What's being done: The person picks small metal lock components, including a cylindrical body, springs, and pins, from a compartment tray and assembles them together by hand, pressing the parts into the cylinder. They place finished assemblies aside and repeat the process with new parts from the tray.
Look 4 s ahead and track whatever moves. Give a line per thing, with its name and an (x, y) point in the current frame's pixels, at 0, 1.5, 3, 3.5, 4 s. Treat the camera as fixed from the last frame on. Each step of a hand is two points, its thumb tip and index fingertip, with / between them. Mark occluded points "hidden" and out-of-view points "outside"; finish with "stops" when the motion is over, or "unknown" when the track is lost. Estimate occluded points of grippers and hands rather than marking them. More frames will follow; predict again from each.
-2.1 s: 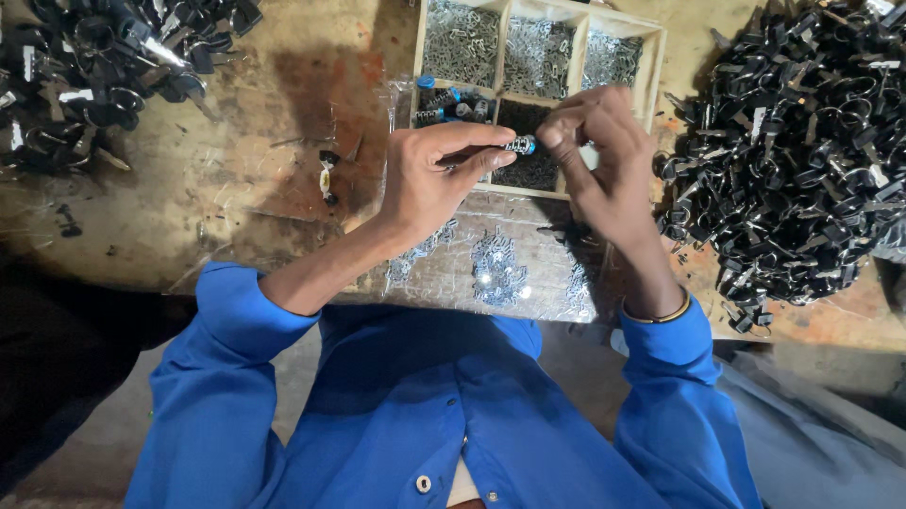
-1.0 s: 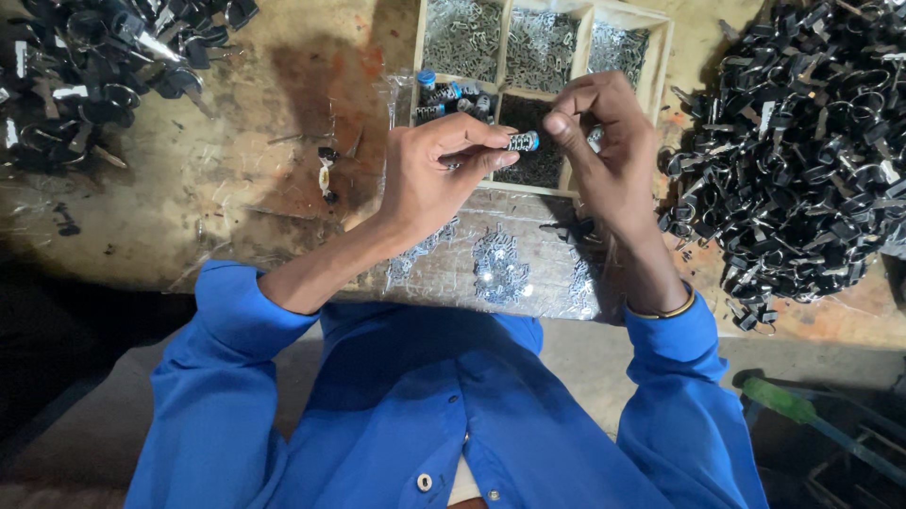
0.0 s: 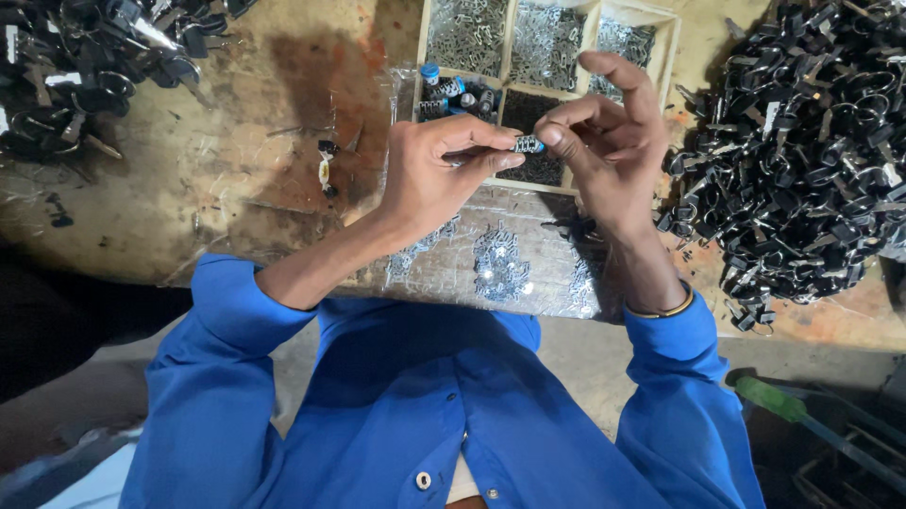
slotted lock cylinder with blue end: (527, 144) (488, 267) (371, 324) (375, 329) (400, 333)
left hand: (509, 155)/(509, 140) (474, 274)/(468, 258) (366, 336)/(356, 329) (372, 342)/(361, 332) (399, 348)/(390, 335)
right hand: (546, 132)/(589, 66) (520, 332)/(559, 292) (402, 345)/(398, 316) (416, 340)/(416, 321) (417, 345)/(412, 339)

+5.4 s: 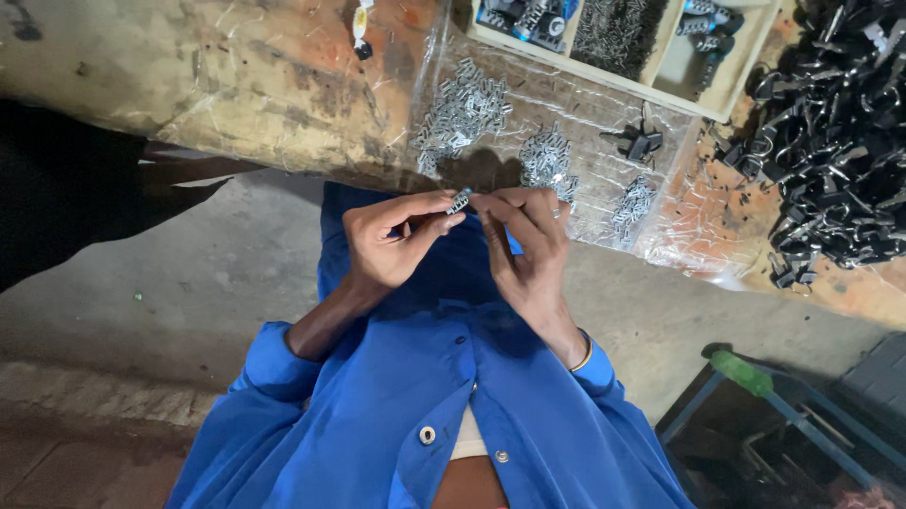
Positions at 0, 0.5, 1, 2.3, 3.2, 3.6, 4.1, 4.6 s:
slotted lock cylinder with blue end: (459, 201) (460, 202) (423, 195) (464, 218) (510, 222) (510, 224) (513, 224) (531, 245)
left hand: (452, 220)/(444, 202) (441, 220)/(442, 200) (411, 214)/(406, 197) (456, 236)/(449, 218) (500, 239)/(496, 219) (500, 240)/(496, 219) (499, 238)/(498, 219) (507, 254)/(518, 247)
right hand: (482, 216)/(481, 202) (467, 216)/(485, 201) (451, 220)/(454, 189) (501, 231)/(514, 208) (528, 237)/(539, 232) (522, 239)/(531, 232) (519, 238)/(533, 231) (525, 265)/(537, 256)

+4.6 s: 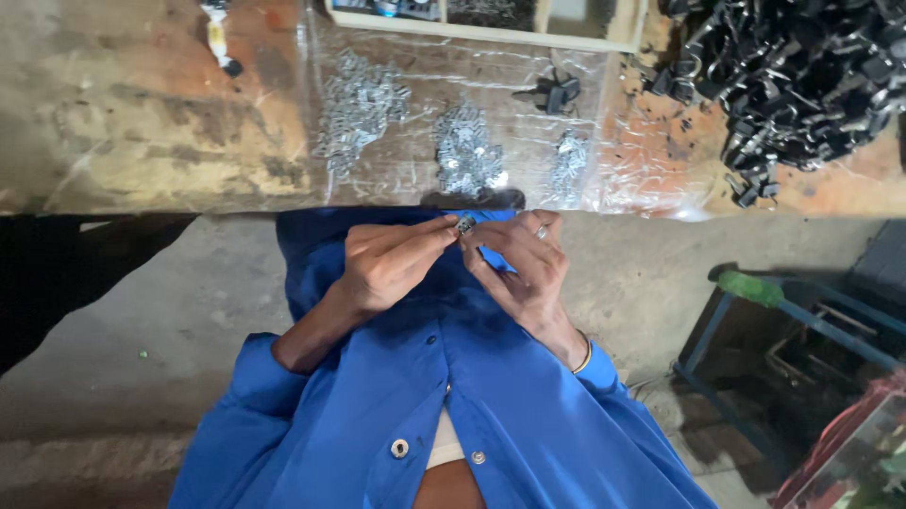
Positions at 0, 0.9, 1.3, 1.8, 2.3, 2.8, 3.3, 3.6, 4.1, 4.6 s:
slotted lock cylinder with blue end: (464, 225) (432, 207) (435, 204) (435, 201) (445, 234) (435, 197) (426, 201) hidden hidden hidden
set of black-headed keys: (558, 92) (558, 92) (558, 92) (558, 92) (558, 92) (527, 170) (488, 196) hidden hidden hidden
left hand: (444, 240)/(451, 230) (426, 224)/(414, 208) (429, 220)/(417, 201) (418, 218)/(420, 204) (443, 241)/(443, 220) (434, 205)/(431, 184) (426, 200)/(419, 183) (441, 205)/(418, 176) (429, 197)/(408, 151) (467, 165)/(471, 118)
right hand: (465, 247)/(471, 236) (554, 215)/(574, 212) (528, 224)/(544, 222) (436, 223)/(451, 207) (500, 183)/(508, 158) (533, 184)/(545, 162) (447, 207)/(443, 184) outside outside (769, 48)/(783, 45)

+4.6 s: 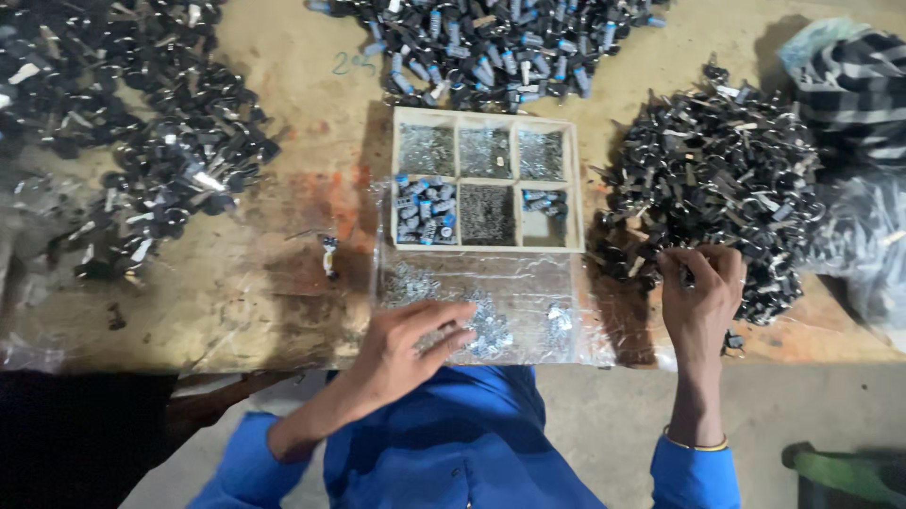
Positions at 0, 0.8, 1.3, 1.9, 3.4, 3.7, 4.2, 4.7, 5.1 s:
slotted lock cylinder with blue end: hidden hidden (537, 192) (478, 190) (471, 177) (468, 184) (471, 182) (468, 189) (467, 190)
set of black-headed keys: (687, 273) (554, 275) (549, 263) (549, 263) hidden hidden hidden hidden hidden
left hand: (470, 336)/(470, 308) (569, 211)/(601, 186) (549, 199)/(555, 192) (468, 201)/(471, 181) (463, 192)/(463, 171) (466, 194)/(462, 177) (468, 195)/(463, 178) stops
right hand: (663, 258)/(670, 256) (560, 285)/(560, 265) (549, 234)/(553, 222) (499, 188)/(501, 180) (495, 172)/(495, 160) (480, 187)/(473, 175) (482, 187)/(483, 175) (477, 196)/(468, 184) (475, 190)/(468, 182)

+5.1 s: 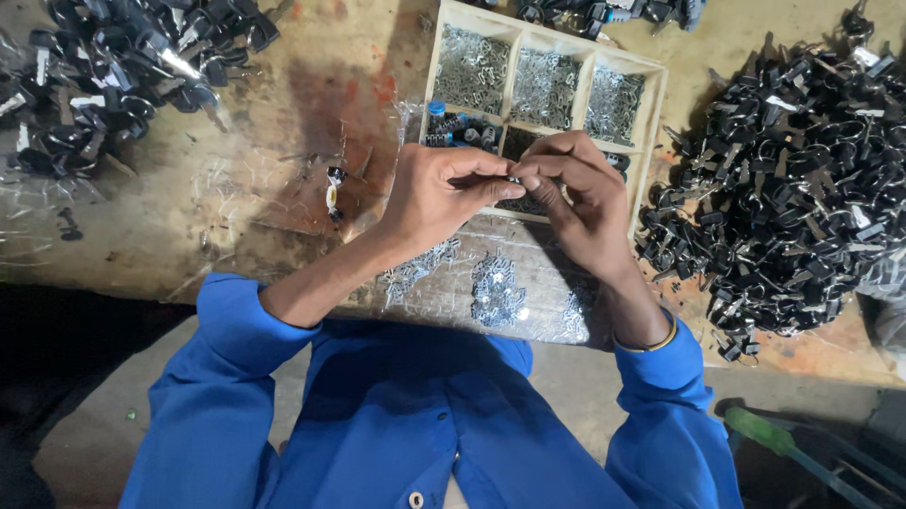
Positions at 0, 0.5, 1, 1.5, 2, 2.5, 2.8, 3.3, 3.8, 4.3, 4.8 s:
left hand: (515, 190)/(517, 170) (514, 184)/(515, 158) (511, 183)/(513, 157) (510, 180)/(518, 151) (510, 180)/(515, 154) (509, 182)/(510, 165) (505, 181)/(503, 167) (508, 184)/(504, 170) stops
right hand: (526, 179)/(519, 168) (536, 178)/(527, 147) (537, 172)/(543, 164) (540, 163)/(544, 156) (539, 168)/(538, 157) (546, 173)/(539, 148) (542, 159)/(547, 152) (538, 174)/(536, 165) (535, 180)/(532, 168) (533, 185)/(526, 175) (521, 184)/(514, 169)

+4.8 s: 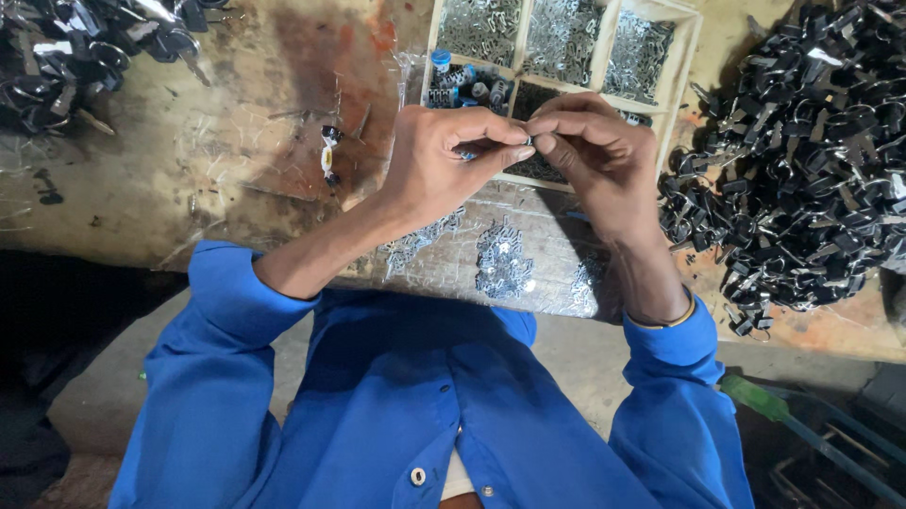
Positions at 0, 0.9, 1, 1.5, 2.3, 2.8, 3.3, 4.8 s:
slotted lock cylinder with blue end: (529, 140) (495, 185) (460, 206) (364, 290) (459, 319) (460, 324) (441, 319) (445, 322)
left hand: (523, 147)/(521, 132) (477, 197)/(469, 179) (443, 220)/(431, 203) (357, 303)/(343, 281) (452, 334)/(445, 319) (450, 334)/(448, 322) (431, 334)/(428, 320) (437, 337)/(430, 322)
right hand: (537, 141)/(530, 123) (510, 300)/(518, 290) (460, 313)/(474, 300) (418, 333)/(425, 310) (491, 326)/(494, 326) (469, 330)/(473, 325) (469, 338)/(472, 334) (472, 333)/(476, 326)

